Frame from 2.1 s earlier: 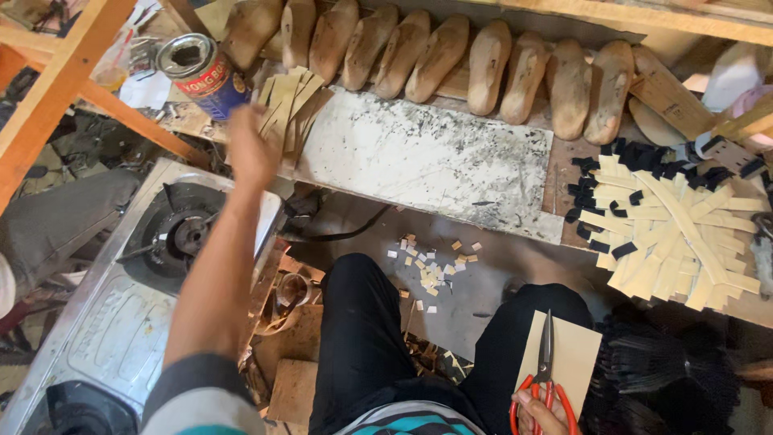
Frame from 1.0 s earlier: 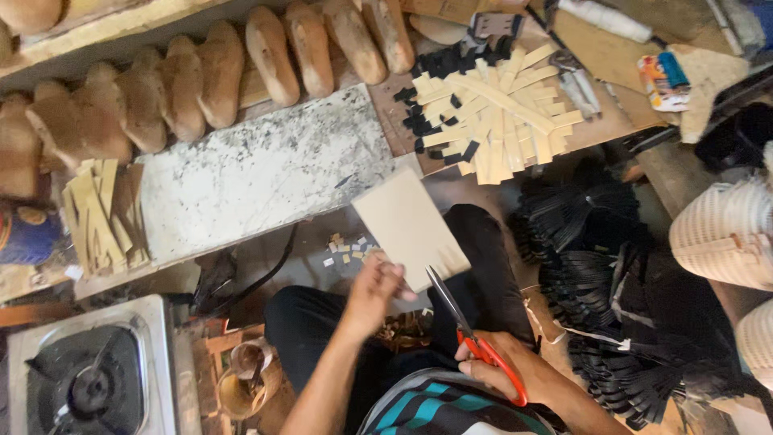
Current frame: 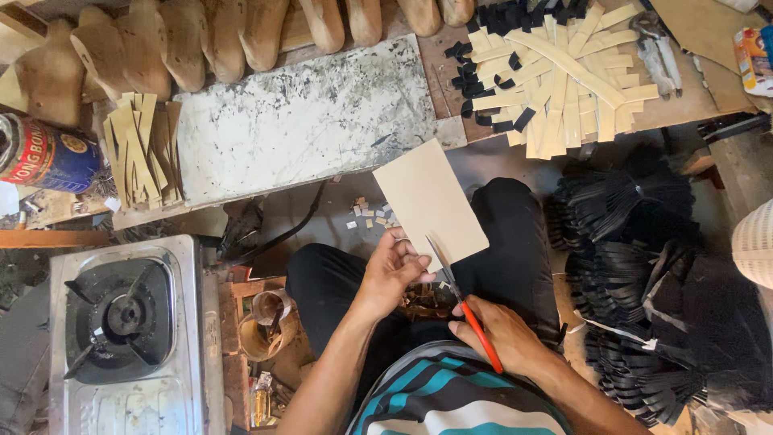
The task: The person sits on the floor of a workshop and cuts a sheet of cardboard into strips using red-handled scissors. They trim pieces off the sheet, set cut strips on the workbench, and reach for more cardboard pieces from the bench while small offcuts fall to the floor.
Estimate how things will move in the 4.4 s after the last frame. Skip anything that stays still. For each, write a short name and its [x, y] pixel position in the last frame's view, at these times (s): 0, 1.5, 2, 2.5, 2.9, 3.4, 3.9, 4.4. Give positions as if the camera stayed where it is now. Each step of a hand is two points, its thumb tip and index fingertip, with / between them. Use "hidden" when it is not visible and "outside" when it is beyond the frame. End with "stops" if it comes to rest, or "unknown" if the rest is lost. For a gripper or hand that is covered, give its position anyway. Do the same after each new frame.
red-handled scissors: [463, 303] [459, 307] [460, 302] [462, 307] [460, 292] [465, 292] [495, 293] [488, 292]
beige cardboard sheet: [430, 204] [435, 219] [444, 225] [445, 234] [460, 241] [468, 245] [502, 245] [498, 262]
left hand: [425, 258]/[419, 234] [420, 258]/[402, 216] [426, 263]/[411, 223] [417, 241]/[407, 208] [432, 253]/[420, 218] [439, 258]/[431, 220] [464, 252]/[453, 209] [455, 243]/[455, 214]
right hand: [452, 327]/[461, 317] [452, 328]/[461, 331] [452, 322]/[463, 326] [456, 331]/[457, 336] [454, 318]/[456, 310] [454, 313]/[465, 313] [480, 314]/[488, 311] [483, 315]/[484, 320]

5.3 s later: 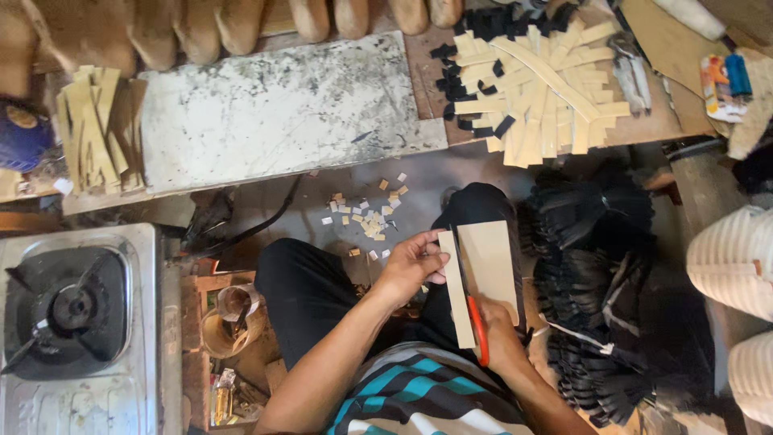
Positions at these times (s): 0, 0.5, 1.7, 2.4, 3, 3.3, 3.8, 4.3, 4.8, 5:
red-handled scissors: [469, 296] [491, 281] [484, 282] [464, 314] [441, 307] [437, 307] [433, 309] [432, 312] stops
beige cardboard sheet: [489, 273] [500, 260] [500, 260] [431, 212] [402, 209] [401, 212] [397, 217] [394, 220] stops
narrow cardboard strip: [457, 290] [282, 172] [103, 128] [103, 128] hidden hidden hidden hidden hidden hidden
left hand: [445, 257]/[448, 238] [275, 211]/[278, 203] [409, 271]/[413, 263] [418, 246]/[417, 233] [401, 258]/[391, 225] [402, 262]/[391, 227] [399, 268]/[388, 232] [397, 271]/[386, 235] [390, 261]/[381, 237] [390, 257]/[377, 224]
right hand: [463, 313]/[462, 314] [476, 298]/[477, 300] [470, 303]/[470, 306] [455, 342]/[457, 342] [429, 330]/[437, 325] [427, 332]/[435, 322] [424, 336]/[431, 327] [424, 337]/[429, 334] [424, 341]/[434, 344] [424, 339]/[436, 345]

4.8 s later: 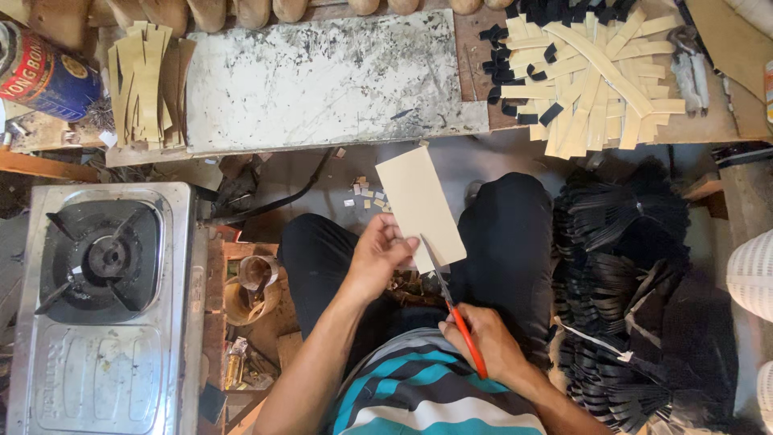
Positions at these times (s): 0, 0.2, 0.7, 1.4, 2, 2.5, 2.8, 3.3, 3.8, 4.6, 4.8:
red-handled scissors: [451, 306] [452, 303] [448, 289] [443, 293] [448, 294] [448, 296] [449, 283] [452, 289] [456, 299] [487, 304] [485, 304]
beige cardboard sheet: [420, 209] [425, 206] [434, 219] [416, 206] [433, 220] [427, 220] [445, 229] [448, 236] [444, 240] [506, 283] [511, 277]
left hand: [416, 243]/[408, 219] [417, 239]/[406, 205] [425, 253]/[416, 214] [410, 244]/[401, 201] [423, 255]/[416, 215] [410, 229]/[396, 185] [424, 242]/[412, 197] [427, 246]/[415, 204] [422, 223]/[415, 185] [476, 268]/[475, 231] [475, 268]/[471, 233]
right hand: [443, 326]/[452, 330] [443, 324]/[454, 331] [436, 313]/[439, 307] [440, 322]/[436, 319] [436, 315]/[446, 319] [444, 322]/[439, 325] [437, 309]/[438, 309] [437, 308]/[444, 314] [451, 323]/[447, 328] [474, 327]/[475, 330] [478, 327]/[479, 330]

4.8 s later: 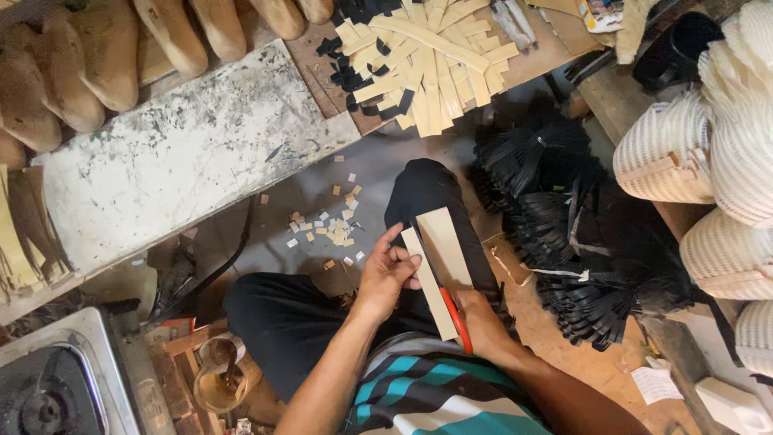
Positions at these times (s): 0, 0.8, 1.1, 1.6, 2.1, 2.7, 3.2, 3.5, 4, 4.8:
red-handled scissors: [442, 288] [467, 266] [471, 261] [470, 261] [449, 284] [441, 294] [399, 299] [403, 300] [402, 304] [397, 298]
beige cardboard sheet: [447, 256] [448, 248] [448, 248] [448, 248] [448, 248] [333, 211] [313, 228] [320, 231] [320, 236] [337, 238]
narrow cardboard strip: [429, 284] [153, 264] outside [4, 217] hidden hidden hidden hidden hidden hidden
left hand: [416, 260]/[402, 228] [160, 294]/[163, 286] [57, 266]/[43, 262] [30, 243]/outside [438, 280]/[438, 273] [350, 243]/[339, 226] [342, 262]/[327, 237] [348, 264]/[334, 242] [348, 268]/[333, 245] [362, 276]/[344, 240]
right hand: [444, 311]/[446, 313] [457, 285]/[460, 287] [461, 282]/[465, 279] [459, 282]/[463, 278] [447, 312]/[453, 320] [436, 322]/[439, 321] [396, 328]/[404, 317] [399, 329]/[406, 316] [398, 332]/[409, 325] [394, 325]/[401, 323]

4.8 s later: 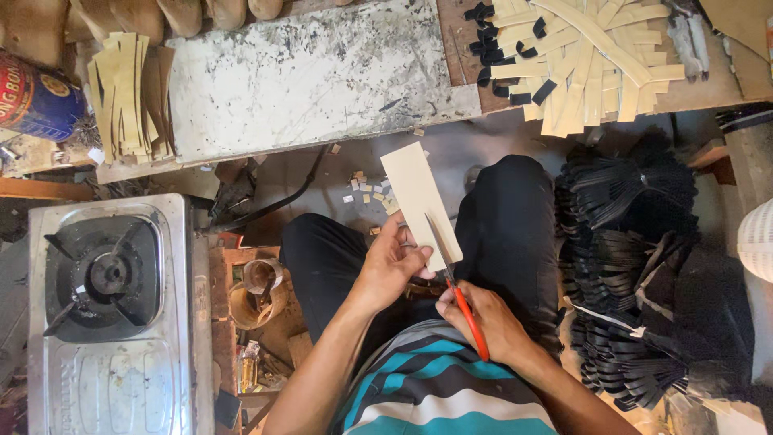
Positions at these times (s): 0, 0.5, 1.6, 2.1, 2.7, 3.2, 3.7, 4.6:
red-handled scissors: [453, 285] [458, 288] [460, 273] [462, 279] [492, 281] [513, 296] [528, 280] hidden
beige cardboard sheet: [422, 207] [425, 209] [444, 228] [444, 234] [487, 262] [531, 267] [531, 249] [531, 249]
narrow cardboard strip: hidden hidden hidden hidden hidden [497, 285] [278, 162] [141, 92]
left hand: [428, 251]/[419, 212] [431, 253]/[424, 211] [435, 242]/[425, 204] [427, 219]/[412, 181] [471, 243]/[463, 203] [490, 255]/[488, 229] [260, 174]/[264, 165] [381, 250]/[386, 238]
right hand: [443, 309]/[448, 310] [449, 310]/[459, 314] [446, 295]/[439, 274] [451, 301]/[453, 297] [476, 299]/[483, 300] [499, 315]/[503, 324] [510, 298]/[516, 302] [488, 262]/[494, 266]

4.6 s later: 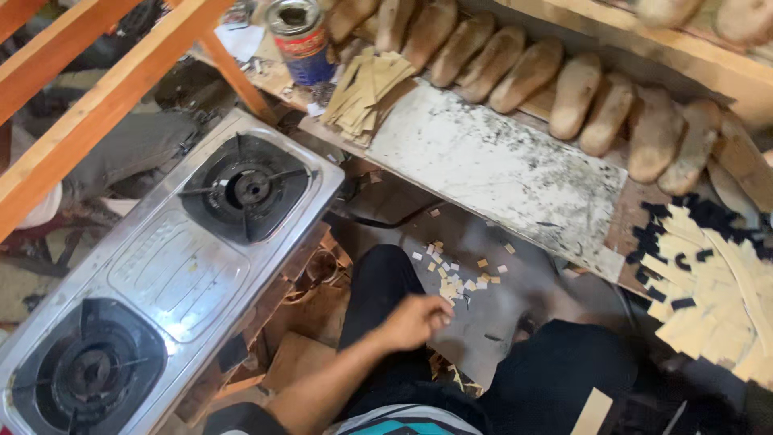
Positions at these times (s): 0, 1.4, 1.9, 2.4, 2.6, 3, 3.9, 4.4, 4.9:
red-handled scissors: hidden [469, 315] [477, 345] [467, 344] [440, 342] [436, 363] [441, 371] [443, 375] [442, 377]
beige cardboard sheet: [591, 414] [429, 328] [420, 324] [407, 291] [400, 284] [413, 289] [414, 290] [414, 296] [411, 296]
left hand: [440, 320]/[452, 314] [449, 341]/[448, 338] [437, 335]/[437, 316] [419, 312]/[417, 283] [410, 301]/[405, 276] [412, 308]/[399, 274] [416, 311]/[403, 274] [419, 321]/[406, 279] [417, 321]/[403, 281]
right hand: [514, 401]/[515, 409] [450, 331]/[452, 334] [458, 362]/[461, 363] [449, 355]/[448, 352] [428, 359]/[430, 357] [427, 384]/[432, 377] [431, 395]/[434, 388] [433, 397]/[436, 396] [432, 398]/[442, 403]

